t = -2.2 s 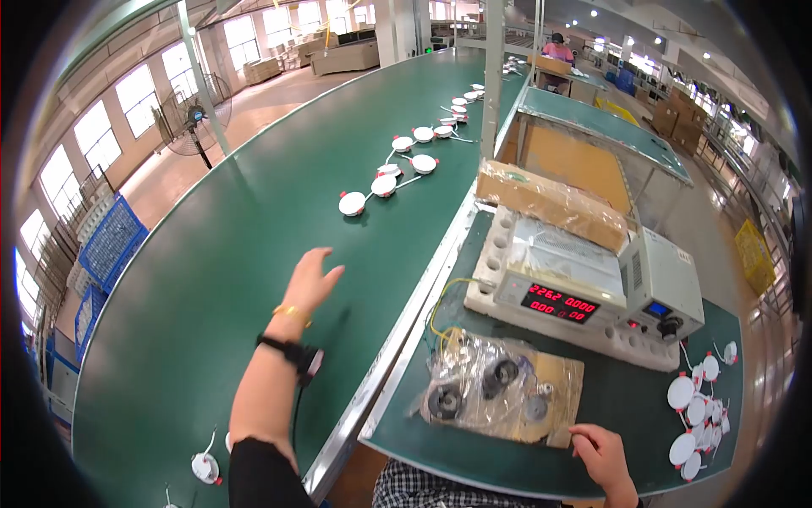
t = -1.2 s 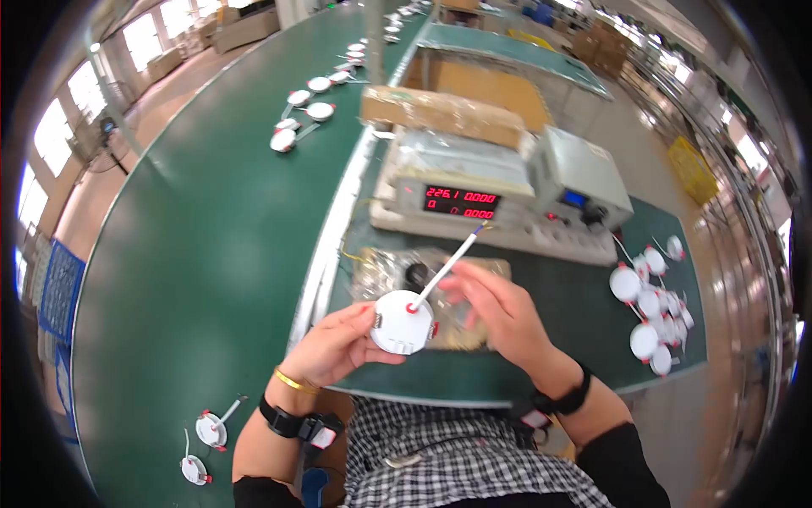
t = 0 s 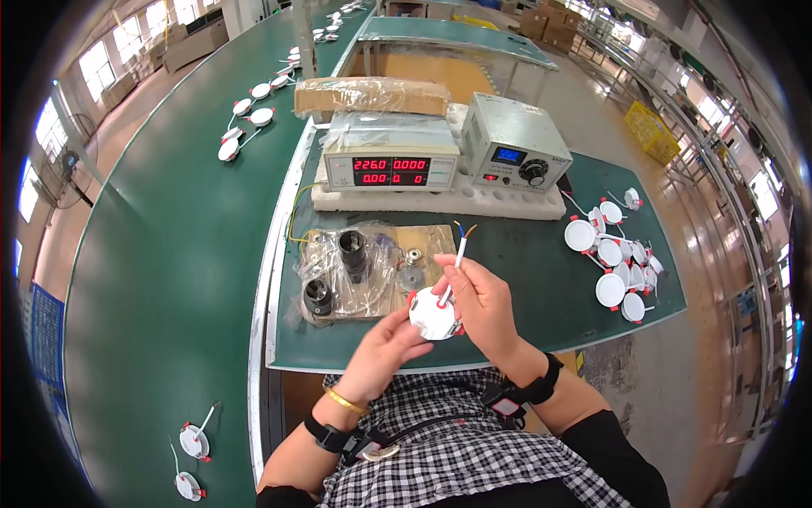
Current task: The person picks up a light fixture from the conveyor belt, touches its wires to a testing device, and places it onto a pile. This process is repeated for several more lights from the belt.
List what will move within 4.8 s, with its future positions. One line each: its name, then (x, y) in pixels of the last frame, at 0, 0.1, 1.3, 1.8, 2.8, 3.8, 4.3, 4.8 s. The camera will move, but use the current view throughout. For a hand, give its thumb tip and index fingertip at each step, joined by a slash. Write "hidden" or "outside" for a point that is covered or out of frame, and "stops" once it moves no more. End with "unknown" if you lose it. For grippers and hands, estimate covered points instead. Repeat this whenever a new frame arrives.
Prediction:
round white downlight with wire: (434, 314) (433, 315) (453, 319) (455, 323) (452, 324) (191, 408) stops
round white downlight with wire: (228, 150) (228, 150) (228, 150) (228, 150) (228, 150) (228, 150) (218, 159) (282, 201)
left hand: (413, 325)/(420, 309) (430, 331)/(434, 310) (449, 324)/(466, 326) (451, 326)/(466, 328) (457, 341)/(466, 327) (180, 369)/(174, 366) (222, 175)/(217, 172) (256, 219)/(261, 220)
right hand: (450, 272)/(437, 260) (450, 271)/(437, 261) (437, 277)/(444, 286) (437, 280)/(443, 286) (435, 281)/(442, 287) (453, 312)/(445, 303) (473, 271)/(465, 263) (411, 222)/(393, 208)

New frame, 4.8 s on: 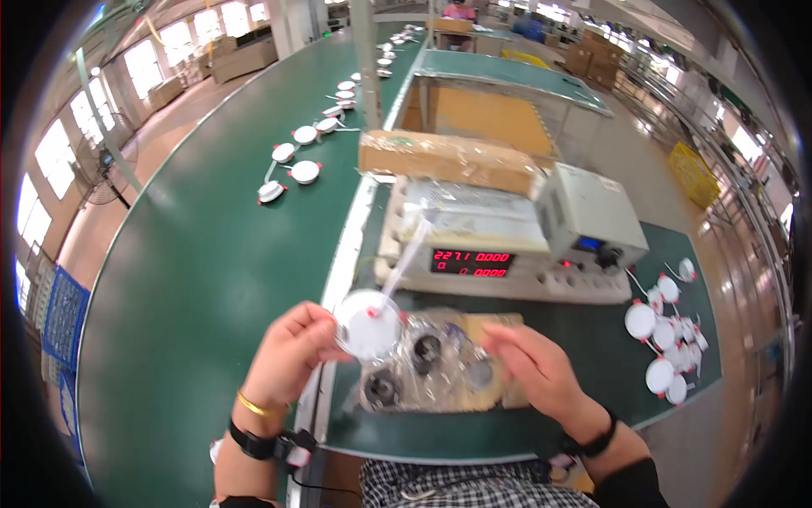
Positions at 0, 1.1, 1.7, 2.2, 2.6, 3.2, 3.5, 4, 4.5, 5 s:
round white downlight with wire: (368, 324) (520, 455) (519, 437) (520, 424) (519, 424) (520, 423) (518, 423) (518, 420) (518, 420) (266, 442)
left hand: (327, 324)/(332, 323) (491, 394)/(493, 372) (512, 440)/(518, 421) (519, 431)/(528, 419) (511, 426)/(527, 421) (516, 431)/(528, 421) (524, 441)/(527, 418) (519, 435)/(528, 418) (518, 435)/(527, 422) (264, 451)/(256, 439)
right hand: (508, 349)/(488, 329) (522, 407)/(517, 404) (536, 393)/(528, 388) (516, 380)/(516, 385) (513, 381)/(515, 386) (513, 382)/(516, 385) (513, 383)/(516, 387) (512, 382)/(515, 386) (513, 384)/(515, 387) (518, 418)/(513, 408)

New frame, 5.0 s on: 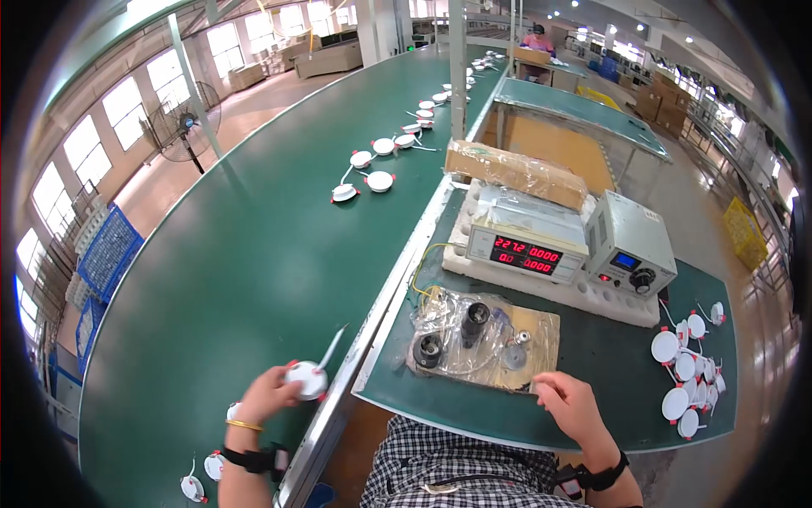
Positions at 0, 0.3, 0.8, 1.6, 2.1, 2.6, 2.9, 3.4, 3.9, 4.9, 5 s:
round white downlight with wire: (304, 380) (246, 409) stops
round white downlight with wire: (344, 193) (344, 193) (343, 196) (542, 432) (538, 443) (538, 408) (543, 414) (533, 403) stops
left hand: (301, 386)/(294, 377) (318, 255)/(309, 241) (349, 201)/(329, 189) (521, 428)/(537, 389) (542, 379)/(548, 362) (528, 419)/(535, 400) (533, 424)/(539, 403) (535, 409)/(542, 398) (531, 404)/(544, 405) (535, 412)/(542, 409) (535, 411)/(543, 408)
right hand: (541, 389)/(538, 383) (550, 378)/(544, 373) (564, 343)/(561, 338) (553, 379)/(542, 377) (553, 397)/(542, 393) (564, 380)/(556, 366) (558, 371)/(557, 373) (539, 359)/(543, 365) (535, 362)/(542, 368) unknown

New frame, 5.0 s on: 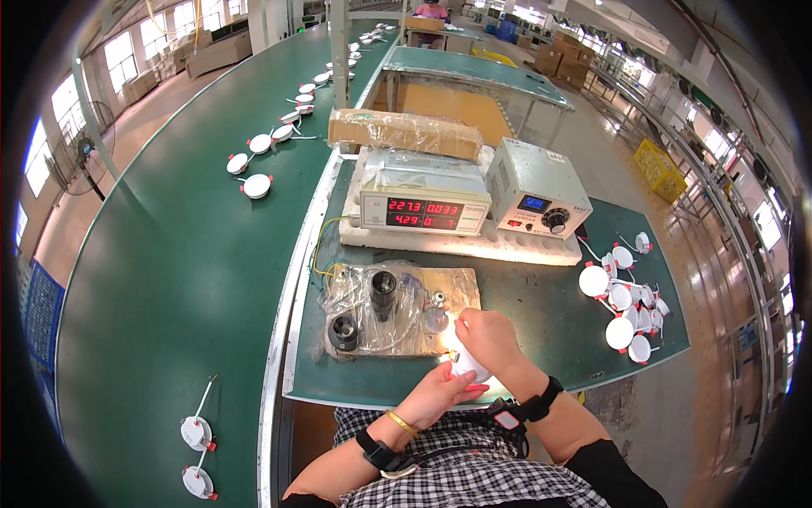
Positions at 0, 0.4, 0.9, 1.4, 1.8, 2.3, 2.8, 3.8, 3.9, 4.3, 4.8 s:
round white downlight with wire: (471, 364) (469, 364) (468, 364) (232, 406) (218, 417) (202, 430) stops
round white downlight with wire: (258, 185) (258, 185) (258, 185) (258, 185) (258, 185) (247, 194) (431, 351) (481, 366) (474, 365) (477, 370) (463, 362)
left hand: (472, 372)/(481, 367) (478, 382)/(481, 364) (477, 377)/(481, 360) (231, 418)/(221, 405) (250, 241)/(232, 218) (254, 197)/(239, 188) (404, 353)/(439, 320) (443, 366)/(445, 348) (462, 379)/(465, 358) (469, 380)/(475, 366) (462, 371)/(473, 363)
right hand: (457, 322)/(465, 328) (458, 322)/(466, 328) (457, 322)/(464, 329) (488, 337)/(487, 337) (485, 335)/(483, 336) (472, 320)/(465, 320) (478, 296)/(455, 290) (492, 322)/(481, 317) (489, 322)/(478, 316) (481, 316)/(478, 322) (462, 320)/(467, 326)

